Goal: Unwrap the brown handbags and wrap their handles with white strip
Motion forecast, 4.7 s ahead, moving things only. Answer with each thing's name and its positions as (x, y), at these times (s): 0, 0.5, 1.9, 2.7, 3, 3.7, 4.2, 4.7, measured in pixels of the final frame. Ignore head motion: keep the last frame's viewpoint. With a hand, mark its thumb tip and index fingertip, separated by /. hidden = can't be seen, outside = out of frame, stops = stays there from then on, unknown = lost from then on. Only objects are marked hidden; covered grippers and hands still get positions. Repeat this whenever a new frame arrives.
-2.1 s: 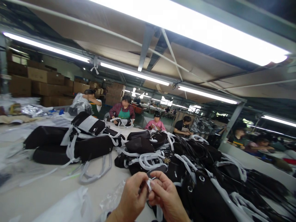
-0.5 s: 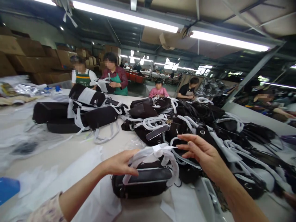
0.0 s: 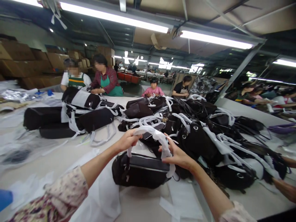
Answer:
dark brown handbag with white-wrapped handles: (141, 170) (140, 161) (139, 164) (141, 164) (141, 164) (141, 163) (143, 163) (144, 162)
left hand: (143, 136)/(142, 138) (136, 130)/(135, 125) (142, 165)/(138, 161) (152, 188)/(148, 187) (153, 186)/(153, 187) (155, 181)/(152, 181) (158, 185)/(157, 190) (161, 181)/(163, 186)
right hand: (162, 158)/(163, 138) (153, 155)/(153, 146) (158, 190)/(158, 185) unknown

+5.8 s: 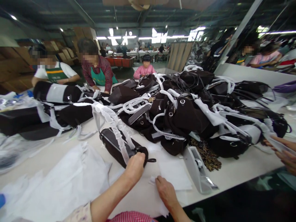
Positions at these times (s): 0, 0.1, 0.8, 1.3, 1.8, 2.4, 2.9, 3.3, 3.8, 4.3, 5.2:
white wrapping strip: (153, 181) (154, 181) (159, 171) (163, 174) (153, 163) (159, 164) (162, 173) (161, 173) (154, 171) (151, 168) (152, 167)
left hand: (139, 162)/(145, 164) (139, 162)/(145, 163) (142, 160)/(146, 164) (142, 161)/(145, 163) (143, 163)/(146, 165) (148, 161)/(150, 163) (149, 162)/(150, 167) (148, 163)/(148, 167) (147, 165)/(148, 169) (146, 166)/(146, 165) (141, 162)/(144, 165)
right hand: (161, 184)/(155, 184) (160, 179)/(156, 180) (161, 169)/(160, 170) (164, 167)/(163, 170) (153, 163)/(154, 168) (162, 162)/(160, 164) (165, 167)/(165, 169) (166, 165)/(163, 164) (159, 167)/(156, 164) (155, 167)/(151, 163) (154, 165)/(154, 169)

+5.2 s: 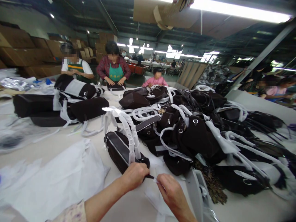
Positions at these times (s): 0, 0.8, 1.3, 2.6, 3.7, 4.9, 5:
dark brown handbag with white-wrapped handles: (127, 153) (126, 153) (125, 152) (124, 150) (124, 158) (107, 180) (106, 182)
white wrapping strip: (156, 183) (155, 182) (154, 173) (152, 174) (143, 187) outside outside
left hand: (145, 174)/(147, 178) (144, 174)/(147, 178) (145, 173)/(148, 171) (144, 171)/(144, 175) (138, 176)/(141, 186) unknown
right hand: (160, 181)/(159, 186) (157, 184)/(155, 185) (153, 176)/(151, 169) (158, 167)/(156, 169) (141, 184)/(144, 192) (113, 215)/outside (109, 220)/outside

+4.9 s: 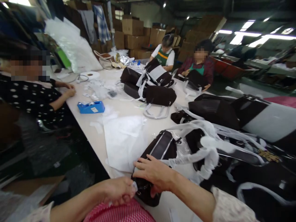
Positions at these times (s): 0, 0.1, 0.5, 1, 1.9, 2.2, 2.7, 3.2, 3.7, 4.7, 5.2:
white wrapping strip: (137, 188) (133, 187) (129, 188) (127, 184) (125, 181) (126, 180) (124, 180) (125, 181) (116, 191) (125, 177) (125, 177)
right hand: (150, 194)/(134, 177) (147, 194)/(135, 177) (140, 197)/(127, 179) (131, 184)/(128, 182) (127, 185)/(126, 181) (128, 185)/(128, 180) (128, 188)/(126, 175) (128, 185)/(128, 186) (131, 179)/(129, 185) (130, 174)/(129, 180) (129, 174)/(128, 178)

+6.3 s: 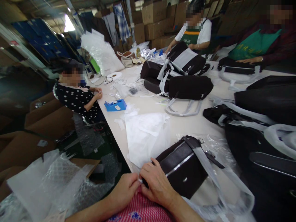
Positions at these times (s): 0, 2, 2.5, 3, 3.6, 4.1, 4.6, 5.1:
dark brown handbag with white-wrapped handles: (179, 171) hidden hidden (207, 175) (199, 167) (201, 169) (198, 172) (190, 168)
white wrapping strip: (140, 180) hidden hidden (169, 170) (169, 173) (173, 175) (171, 178) hidden

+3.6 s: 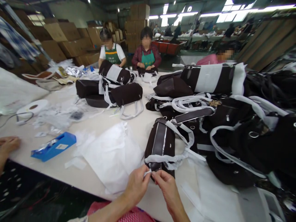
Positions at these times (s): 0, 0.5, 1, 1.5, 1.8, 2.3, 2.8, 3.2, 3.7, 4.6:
dark brown handbag with white-wrapped handles: (160, 150) (161, 151) (161, 154) (157, 155) (153, 157) (151, 156) (152, 156) (154, 159) stops
white wrapping strip: (148, 173) (150, 171) (150, 175) hidden hidden hidden hidden hidden hidden (134, 186)
left hand: (148, 173)/(149, 177) (150, 169)/(149, 177) (148, 172)/(149, 180) (139, 179)/(143, 184) (147, 183)/(149, 188) (144, 186)/(148, 191) (146, 190)/(149, 196) (135, 186)/(140, 190) (131, 184)/(135, 188) (134, 184)/(133, 193)
right hand: (153, 172)/(157, 183) (152, 172)/(156, 184) (146, 176)/(147, 178) (129, 202)/(133, 204) (138, 164)/(136, 169) (128, 182)/(129, 192) (137, 179)/(132, 185) (136, 172)/(129, 174) (134, 172)/(130, 174) (138, 187)/(143, 192)

